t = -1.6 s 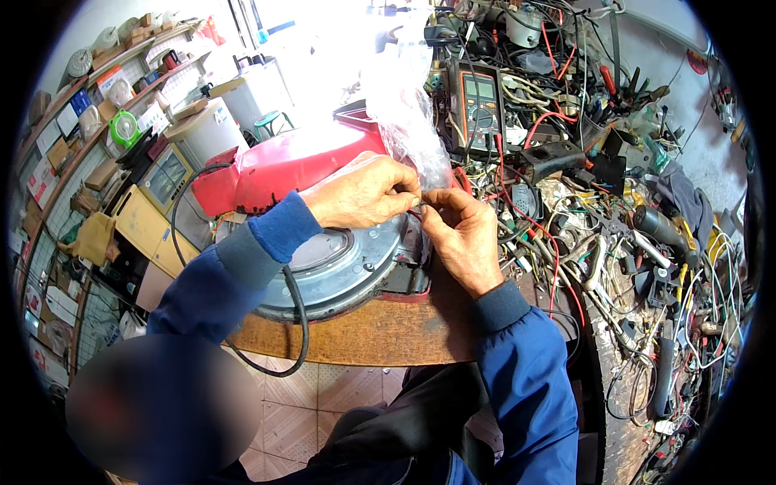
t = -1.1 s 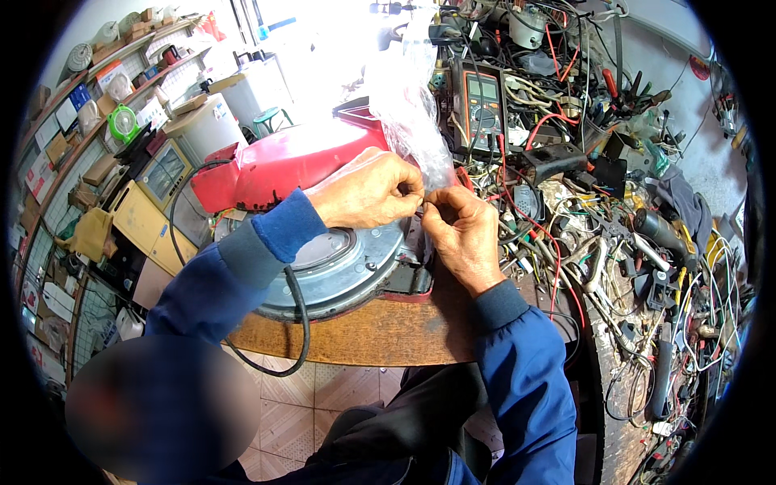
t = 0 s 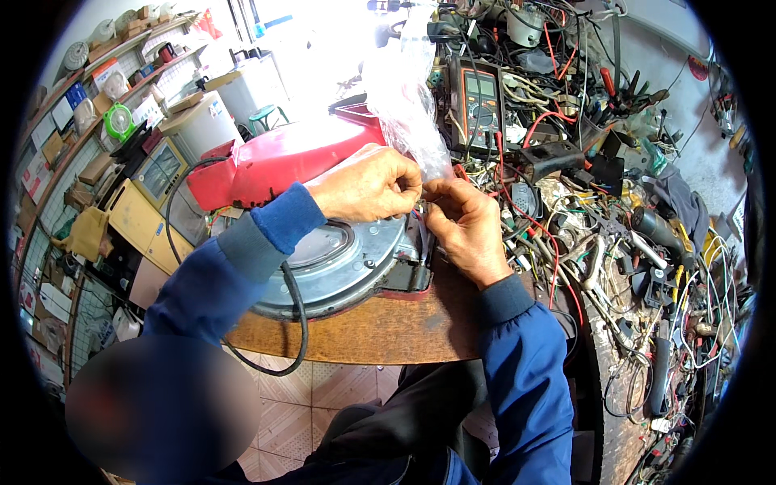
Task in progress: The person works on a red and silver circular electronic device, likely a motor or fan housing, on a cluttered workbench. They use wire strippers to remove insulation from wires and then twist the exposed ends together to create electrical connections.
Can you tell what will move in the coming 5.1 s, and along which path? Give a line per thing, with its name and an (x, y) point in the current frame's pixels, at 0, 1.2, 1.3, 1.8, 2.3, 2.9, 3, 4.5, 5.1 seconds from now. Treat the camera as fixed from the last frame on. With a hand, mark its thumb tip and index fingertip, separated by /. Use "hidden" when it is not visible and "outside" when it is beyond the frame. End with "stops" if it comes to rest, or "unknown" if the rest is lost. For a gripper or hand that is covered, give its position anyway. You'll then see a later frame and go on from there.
thin red wires with stripped ends: (422, 201) (407, 208) (408, 209) (412, 208) stops
right hand: (426, 207)/(426, 192) (417, 219)/(415, 216) (417, 217)/(414, 215) (417, 213)/(413, 211) (424, 210)/(417, 212) (423, 214)/(421, 205) (422, 215)/(421, 205) (417, 209)/(414, 199) (424, 203)/(417, 207)

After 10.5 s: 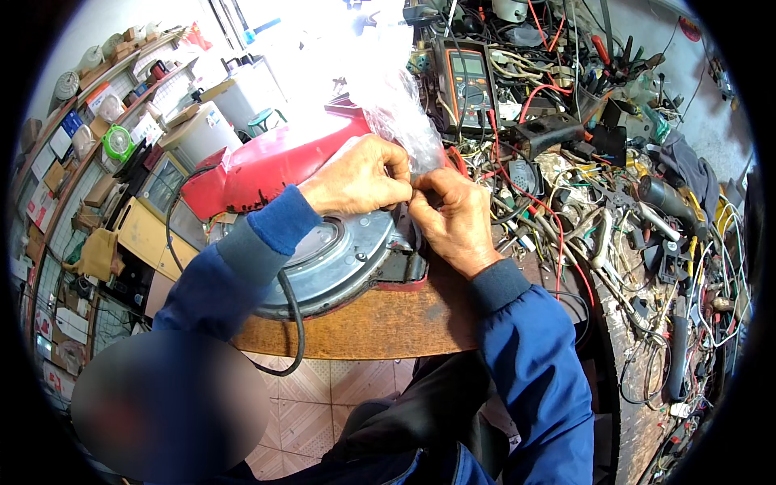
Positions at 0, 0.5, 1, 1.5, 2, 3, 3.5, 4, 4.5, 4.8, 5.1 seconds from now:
right hand: (414, 196)/(420, 192) (416, 197)/(421, 192) (416, 195)/(420, 195) (413, 198)/(418, 194) (415, 197)/(419, 197) (435, 205)/(427, 184) (422, 189)/(419, 200) (430, 209)/(421, 192) (427, 203)/(424, 187) (430, 201)/(420, 194) (423, 204)/(417, 187)

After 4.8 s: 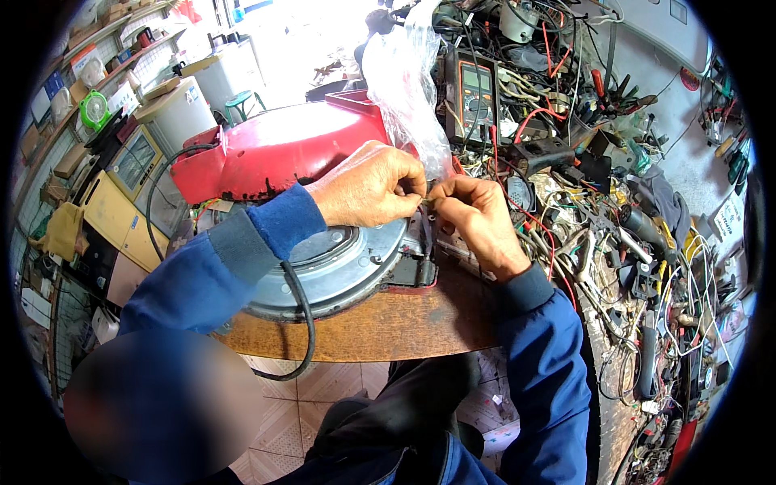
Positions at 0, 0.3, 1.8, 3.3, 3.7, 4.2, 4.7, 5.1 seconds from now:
left hand: (411, 200)/(413, 195) (410, 200)/(412, 194) (416, 194)/(400, 219) (423, 187)/(402, 211) (422, 213)/(410, 205) (410, 198)/(408, 194) (407, 198)/(418, 185) (409, 198)/(413, 189)
right hand: (437, 208)/(428, 201) (432, 211)/(430, 194) (424, 212)/(424, 203) (425, 208)/(425, 205) (424, 207)/(420, 203) (424, 205)/(419, 204) (424, 198)/(415, 203) (415, 207)/(430, 198)

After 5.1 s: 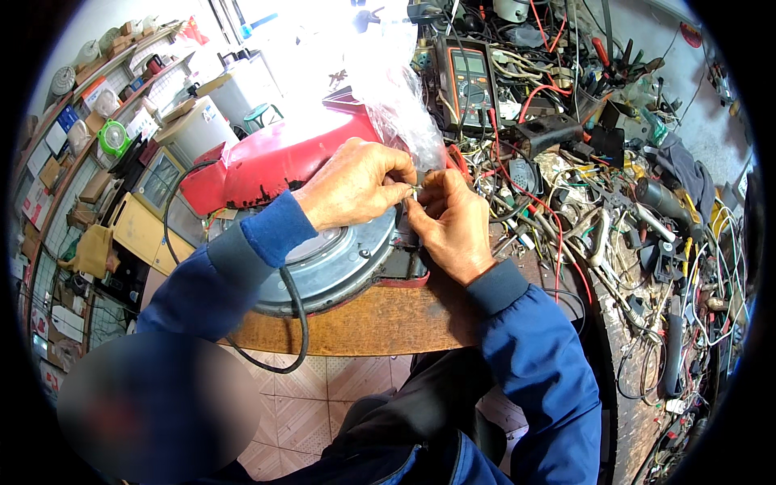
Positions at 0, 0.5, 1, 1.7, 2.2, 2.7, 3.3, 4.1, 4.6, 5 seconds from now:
left hand: (402, 191)/(406, 181) (403, 191)/(406, 183) (406, 188)/(410, 181) (402, 191)/(406, 186) (404, 192)/(408, 188) (408, 185)/(410, 180) (408, 196)/(401, 201) (404, 195)/(399, 186) (401, 202)/(397, 202) (400, 199)/(404, 190)
right hand: (409, 200)/(425, 189) (411, 199)/(423, 191) (417, 197)/(412, 195) (414, 193)/(411, 198) (416, 198)/(423, 193) (419, 191)/(413, 192) (419, 202)/(419, 193) stops

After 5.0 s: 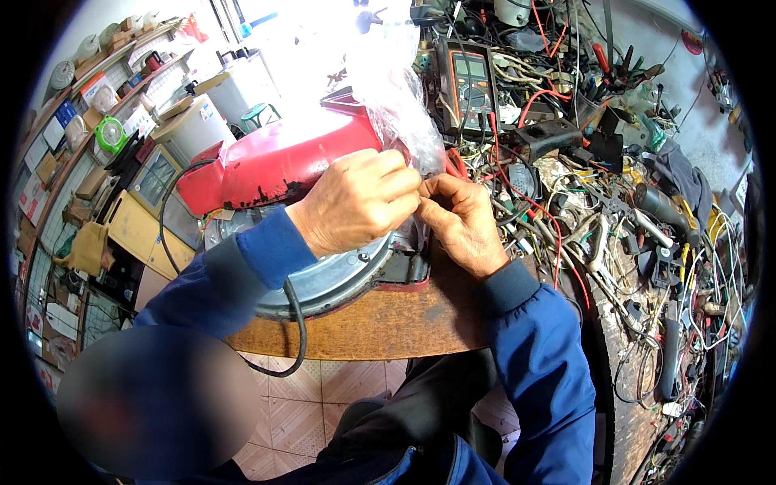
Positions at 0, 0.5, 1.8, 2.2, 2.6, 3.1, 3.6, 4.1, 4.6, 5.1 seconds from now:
thin red wires with stripped ends: (420, 196) (410, 198) (407, 200) (403, 198) (402, 195) (403, 196) (402, 192) (399, 195) (399, 193) (400, 184)
left hand: (398, 202)/(402, 193) (404, 200)/(396, 201) (403, 191)/(394, 194) (404, 186)/(399, 191) (402, 185)/(398, 192) (403, 184)/(398, 189) (407, 179)/(398, 190) (404, 179)/(403, 184) (406, 176)/(407, 173) (404, 175)/(407, 172)
right hand: (417, 203)/(418, 202) (417, 203)/(421, 199) (416, 215)/(410, 213) (411, 207)/(413, 212) (410, 203)/(409, 208) (409, 206)/(409, 211) (408, 199)/(409, 205) (406, 205)/(407, 211) (407, 200)/(411, 207) (404, 187)/(407, 195)

